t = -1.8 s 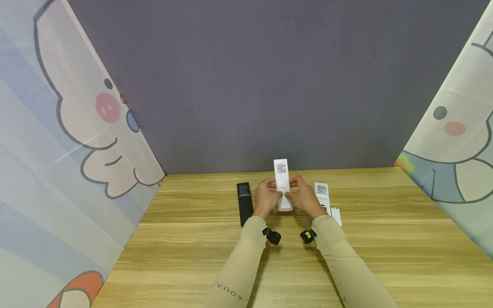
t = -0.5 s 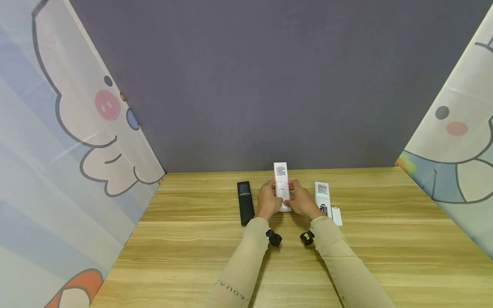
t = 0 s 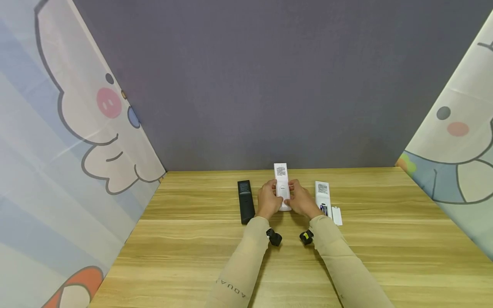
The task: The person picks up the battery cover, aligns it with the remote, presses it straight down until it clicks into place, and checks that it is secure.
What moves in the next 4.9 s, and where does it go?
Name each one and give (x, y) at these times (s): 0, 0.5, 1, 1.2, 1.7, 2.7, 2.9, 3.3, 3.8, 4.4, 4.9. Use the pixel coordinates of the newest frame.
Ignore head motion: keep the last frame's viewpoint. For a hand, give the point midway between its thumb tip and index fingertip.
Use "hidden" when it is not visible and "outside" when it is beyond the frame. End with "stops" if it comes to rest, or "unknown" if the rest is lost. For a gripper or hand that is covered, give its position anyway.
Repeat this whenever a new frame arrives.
left hand: (279, 191) (279, 192) (280, 193) (280, 193) (281, 194) (282, 195) (282, 195) (282, 192) (302, 194) (318, 204) (324, 206)
right hand: (288, 195) (288, 196) (289, 196) (288, 197) (287, 198) (288, 197) (288, 197) (308, 189) (334, 188) (341, 207) (342, 216)

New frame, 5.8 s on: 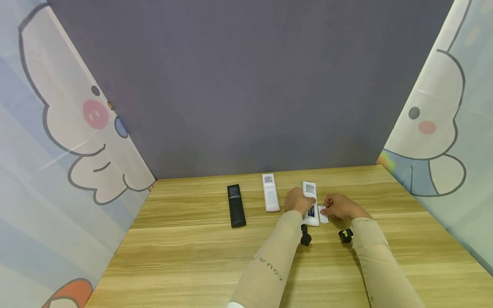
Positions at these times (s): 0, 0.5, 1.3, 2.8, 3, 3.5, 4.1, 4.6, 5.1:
white battery cover: (324, 214) (324, 214) (323, 214) (322, 209) (322, 208) (323, 205) (322, 203) (320, 201) (317, 201)
left hand: (313, 204) (313, 205) (308, 200) (308, 197) (308, 196) (309, 195) stops
right hand: (327, 215) (327, 215) (327, 215) (327, 206) (328, 205) (329, 200) (329, 198) (327, 196) (324, 196)

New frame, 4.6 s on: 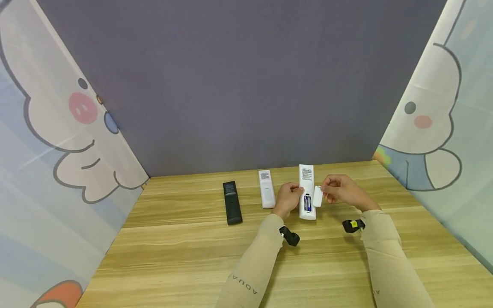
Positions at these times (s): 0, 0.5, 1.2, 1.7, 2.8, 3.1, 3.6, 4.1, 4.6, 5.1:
white battery cover: (317, 197) (315, 197) (311, 201) stops
right hand: (325, 192) (322, 192) (318, 196) stops

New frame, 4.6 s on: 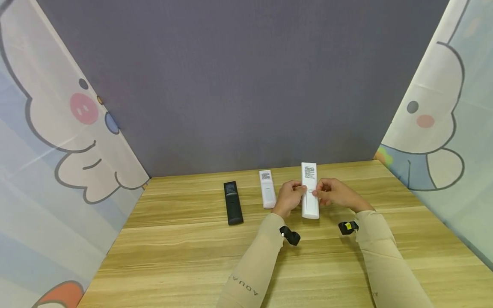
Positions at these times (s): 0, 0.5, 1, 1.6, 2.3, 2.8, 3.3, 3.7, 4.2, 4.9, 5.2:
left hand: (308, 187) (311, 189) (310, 188) (310, 188) (309, 188) (307, 190) (307, 198) stops
right hand: (319, 197) (319, 196) (319, 196) (320, 196) (319, 197) (317, 199) (315, 203) (313, 205) (313, 206) (310, 201) (310, 202)

